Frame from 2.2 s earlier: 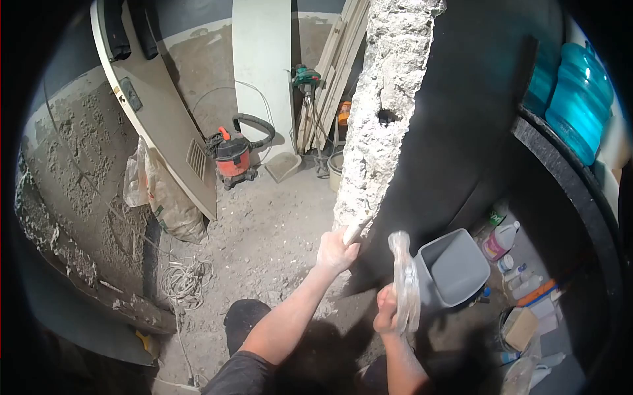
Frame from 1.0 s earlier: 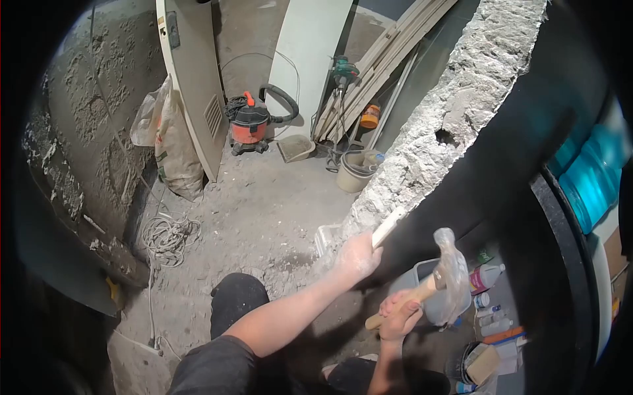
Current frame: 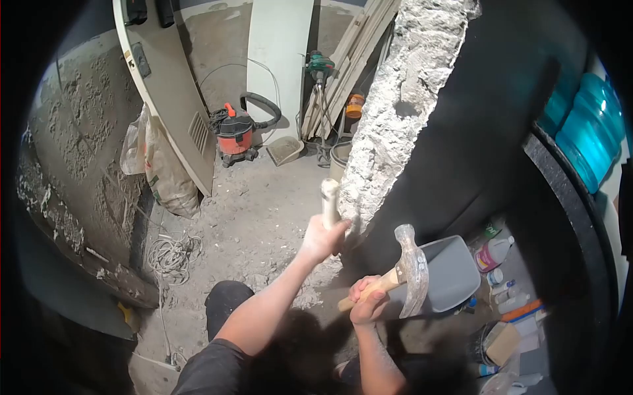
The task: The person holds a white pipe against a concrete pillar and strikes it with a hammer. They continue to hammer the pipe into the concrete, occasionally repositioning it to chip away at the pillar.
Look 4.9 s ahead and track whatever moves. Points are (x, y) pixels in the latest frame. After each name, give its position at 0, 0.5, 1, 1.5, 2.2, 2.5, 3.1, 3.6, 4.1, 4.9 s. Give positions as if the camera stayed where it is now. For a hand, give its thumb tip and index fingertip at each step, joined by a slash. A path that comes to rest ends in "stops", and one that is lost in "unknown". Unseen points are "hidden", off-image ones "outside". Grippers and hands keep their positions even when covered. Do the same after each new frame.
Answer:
claw hammer with wooden handle: (397, 276) (397, 273) (394, 280) (366, 285) (363, 297) (353, 276) (367, 278) (373, 280) (386, 274) (388, 274)
short white pipe: (329, 207) (348, 218) (352, 215) (340, 216) (349, 220) (348, 216) (352, 214) (348, 220) (355, 218) (350, 229)
left hand: (346, 220)/(341, 231) (349, 231)/(347, 229) (347, 230)/(341, 221) (340, 229)/(339, 222) (349, 231)/(348, 225) (350, 228)/(347, 224) (348, 227)/(343, 223) (344, 231)/(342, 222) (350, 229)/(345, 224) (346, 241)/(341, 233)
right hand: (385, 296)/(364, 287) (387, 295)/(365, 287) (376, 294)/(362, 290) (339, 293)/(340, 284) (361, 297)/(345, 293) (344, 291)/(345, 286) (354, 289)/(355, 286) (360, 289)/(355, 287) (367, 290)/(362, 286) (378, 289)/(364, 283)

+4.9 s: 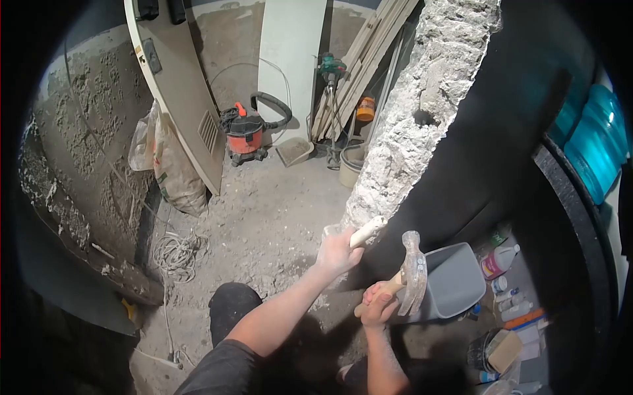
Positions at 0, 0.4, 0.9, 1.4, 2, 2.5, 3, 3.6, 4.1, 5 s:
claw hammer with wooden handle: (400, 280) (402, 312) (392, 311) (408, 322) (400, 313) (390, 297) (390, 261) (386, 250) (429, 290) (378, 319)
short white pipe: (363, 234) (370, 230) (372, 238) (366, 230) (366, 228) (360, 230) (367, 230) (363, 224) (371, 249) (369, 241)
left hand: (359, 246)/(354, 238) (363, 245)/(358, 235) (363, 247)/(360, 240) (363, 240)/(361, 234) (359, 241)/(357, 234) (358, 242)/(357, 237) (368, 246)/(364, 242) (365, 245)/(361, 244) (371, 263)/(364, 250) (363, 254)/(357, 248)
right hand: (390, 295)/(375, 289) (378, 308)/(374, 297) (367, 316)/(371, 298) (385, 324)/(377, 303) (380, 307)/(373, 304) (369, 304)/(367, 297) (374, 289)/(379, 288) (385, 280)/(378, 290) (419, 311)/(397, 304) (372, 295)/(371, 298)

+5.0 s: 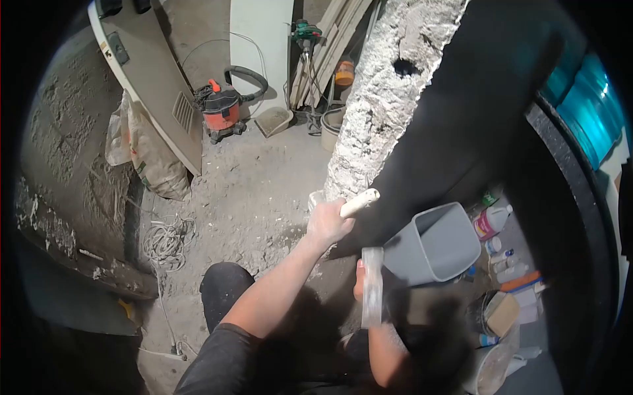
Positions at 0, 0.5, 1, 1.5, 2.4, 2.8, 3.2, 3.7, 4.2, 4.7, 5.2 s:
claw hammer with wooden handle: (372, 287) (372, 288) (375, 256) (377, 267) (373, 244) (373, 237) (385, 235) (378, 156) (320, 123) (335, 156) (393, 142)
short white pipe: (355, 204) (352, 203) (352, 201) (351, 200) (350, 196) (316, 192) (331, 181) (326, 180) (329, 177) (330, 180) (300, 158)
left hand: (350, 218)/(343, 212) (347, 211)/(343, 209) (349, 210)/(345, 208) (346, 212)/(341, 208) (346, 211)/(339, 208) (332, 207)/(332, 212) (340, 201)/(338, 210) (337, 199)/(328, 211) (334, 195)/(329, 206) (337, 200)/(331, 210) (308, 181)/(306, 186)
right hand: (363, 262)/(362, 264) (357, 260)/(364, 266) (365, 254)/(364, 253) (360, 253)/(363, 256) (357, 252)/(357, 249) (358, 250)/(365, 247) (363, 245)/(362, 255) (391, 204)/(392, 193) (348, 170)/(377, 177) (358, 192)/(381, 190) (376, 206)/(393, 190)

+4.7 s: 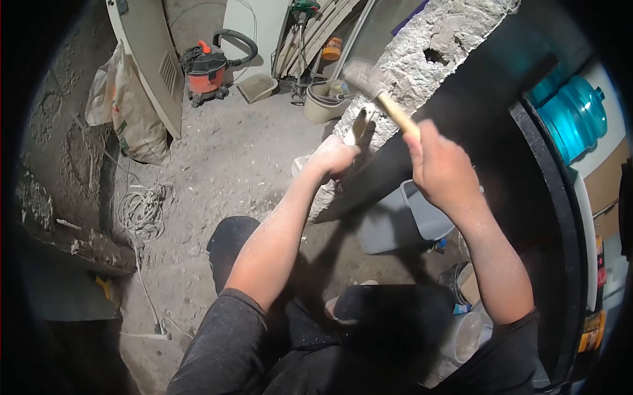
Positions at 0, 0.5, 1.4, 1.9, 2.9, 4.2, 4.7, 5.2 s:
claw hammer with wooden handle: (394, 109) (458, 105) (387, 218) (360, 188) (370, 189) (361, 226) (368, 193) (367, 223)
short white pipe: (350, 136) (332, 111) (353, 151) (352, 148) (350, 146) (347, 147) (348, 143) (346, 140)
left hand: (355, 154)/(348, 163) (339, 133)/(334, 138) (348, 162)/(342, 159) (345, 159)/(339, 156) (340, 153)/(334, 152) (341, 155)/(342, 149) stops
right hand: (412, 138)/(426, 139) (446, 142)/(450, 136) (364, 199)/(361, 206) (348, 194)/(347, 199) (354, 191)/(353, 193) (354, 206)/(352, 209) (355, 198)/(359, 193) (355, 197)/(352, 196)

